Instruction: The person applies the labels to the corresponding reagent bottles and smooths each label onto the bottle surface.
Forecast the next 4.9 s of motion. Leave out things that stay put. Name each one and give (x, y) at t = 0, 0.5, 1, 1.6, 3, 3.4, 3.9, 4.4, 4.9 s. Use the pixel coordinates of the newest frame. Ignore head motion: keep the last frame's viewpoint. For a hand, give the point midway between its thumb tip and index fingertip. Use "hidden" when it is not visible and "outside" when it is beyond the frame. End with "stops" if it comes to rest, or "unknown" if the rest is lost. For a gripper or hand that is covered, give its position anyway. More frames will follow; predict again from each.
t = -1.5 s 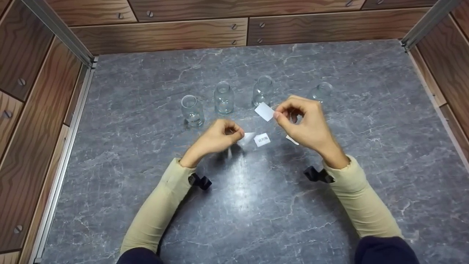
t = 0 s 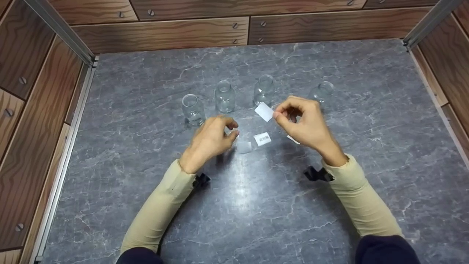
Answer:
white printed label: (264, 111) (261, 114) (254, 120) (252, 121) (254, 120) (255, 119) (255, 118) (247, 117) (240, 115)
left hand: (244, 135) (256, 131) (260, 135) (258, 135) (254, 128) (255, 128) (255, 127) (245, 126) (240, 122)
right hand: (281, 120) (277, 123) (270, 128) (266, 131) (269, 122) (269, 122) (267, 123) (260, 121) (253, 119)

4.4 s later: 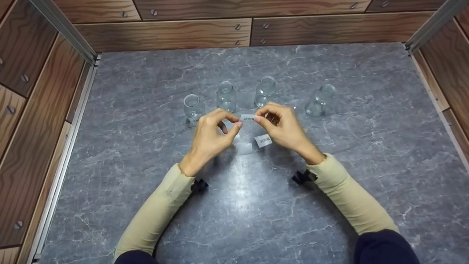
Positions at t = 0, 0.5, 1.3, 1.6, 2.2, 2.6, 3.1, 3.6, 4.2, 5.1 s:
white printed label: (248, 118) (242, 116) (231, 110) (230, 109) (230, 107) (229, 107) (231, 107) (232, 108) stops
left hand: (246, 127) (241, 123) (233, 114) (233, 114) (232, 112) (229, 114) (230, 102) (232, 105) stops
right hand: (261, 123) (255, 120) (244, 113) (243, 111) stops

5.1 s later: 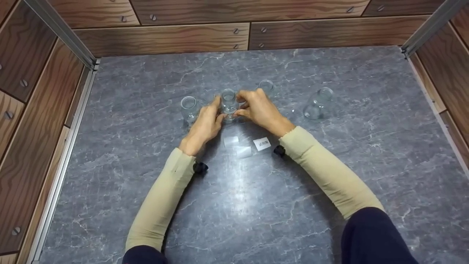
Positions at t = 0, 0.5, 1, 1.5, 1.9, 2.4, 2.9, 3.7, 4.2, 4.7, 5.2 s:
left hand: (232, 111) (232, 112) (229, 108) (229, 114) (233, 123) (249, 135) (261, 137) (264, 147) (264, 147) (265, 144) (263, 143)
right hand: (241, 113) (241, 114) (244, 111) (253, 120) (262, 133) (271, 143) (273, 143) (273, 143) (272, 142) (277, 142) (277, 141)

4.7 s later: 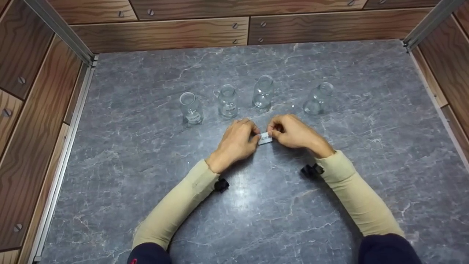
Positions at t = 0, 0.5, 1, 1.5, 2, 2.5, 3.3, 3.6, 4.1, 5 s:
white printed label: (265, 138) (264, 138) (263, 137) (262, 132) (260, 129) (259, 127) (260, 126) (261, 125) (262, 123) (267, 118)
left hand: (264, 140) (263, 139) (261, 138) (259, 135) (260, 132) (264, 131) (266, 131) (266, 130) (265, 128) (255, 123)
right hand: (277, 138) (277, 137) (276, 138) (278, 130) (272, 134) (266, 133) (266, 133) (267, 132) (271, 130) (279, 126)

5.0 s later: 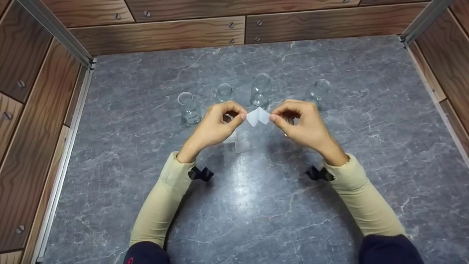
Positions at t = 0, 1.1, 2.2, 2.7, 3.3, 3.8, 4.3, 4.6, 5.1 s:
translucent label backing paper: (253, 117) (260, 133) (255, 132) stops
left hand: (253, 121) (263, 135) (260, 129) (266, 124) (269, 129) (266, 129) (265, 127) (266, 126) (266, 123)
right hand: (277, 123) (286, 118) (284, 121) (282, 120) (276, 124) (272, 125) (276, 121) (281, 116) (279, 115)

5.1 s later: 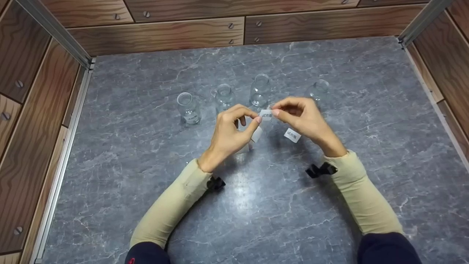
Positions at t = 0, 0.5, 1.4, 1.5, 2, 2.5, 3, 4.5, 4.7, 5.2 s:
white printed label: (266, 114) (265, 112) (265, 109) (265, 107) (264, 102) (263, 100) (262, 100) (268, 108) stops
clear glass reagent bottle: (260, 91) (260, 91) (260, 91) (260, 91) (260, 91) (260, 91) (260, 91) (267, 99) stops
left hand: (265, 123) (264, 120) (265, 117) (265, 115) (265, 109) (264, 107) (261, 107) (266, 105) stops
right hand: (278, 116) (276, 118) (277, 115) (277, 113) (276, 107) (275, 105) (275, 103) (280, 110) (280, 110) (277, 108)

